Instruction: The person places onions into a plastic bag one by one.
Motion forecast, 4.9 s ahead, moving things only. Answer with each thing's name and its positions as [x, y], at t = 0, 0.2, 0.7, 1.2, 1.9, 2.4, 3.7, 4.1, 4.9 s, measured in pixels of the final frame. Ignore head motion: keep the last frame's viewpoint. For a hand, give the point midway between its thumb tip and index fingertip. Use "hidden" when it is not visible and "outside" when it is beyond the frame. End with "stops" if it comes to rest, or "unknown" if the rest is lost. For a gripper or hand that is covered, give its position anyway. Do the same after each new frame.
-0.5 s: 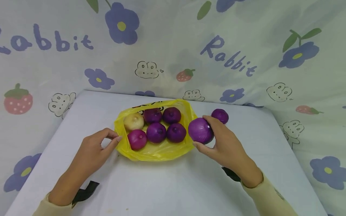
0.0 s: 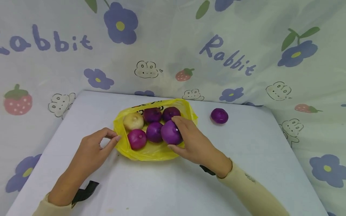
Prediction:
light purple onion: [172, 133] [167, 134] [157, 141] [153, 147] [151, 152] stops
right hand: [165, 134] [160, 135] [150, 143] [147, 148] [146, 154] [147, 153] [155, 149] [173, 141] [195, 133]

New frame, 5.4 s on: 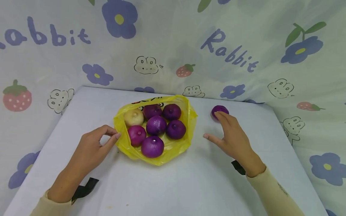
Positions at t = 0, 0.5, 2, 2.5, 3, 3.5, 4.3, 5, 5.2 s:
dark purple onion: [220, 113] [220, 113] [220, 113] [220, 113] [219, 113] [220, 113] [217, 114] [213, 114] [209, 114]
right hand: [205, 126] [210, 122] [216, 112] [215, 112] [214, 113] [216, 114] [211, 115] [207, 116] [202, 116]

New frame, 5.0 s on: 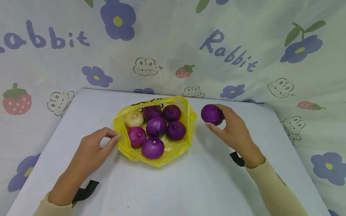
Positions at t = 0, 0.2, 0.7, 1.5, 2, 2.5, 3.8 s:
dark purple onion: [212, 115] [208, 115] [190, 118] [165, 135] [169, 139] [170, 144] [170, 147]
right hand: [207, 116] [202, 117] [184, 121] [159, 138] [164, 142] [164, 146] [165, 150]

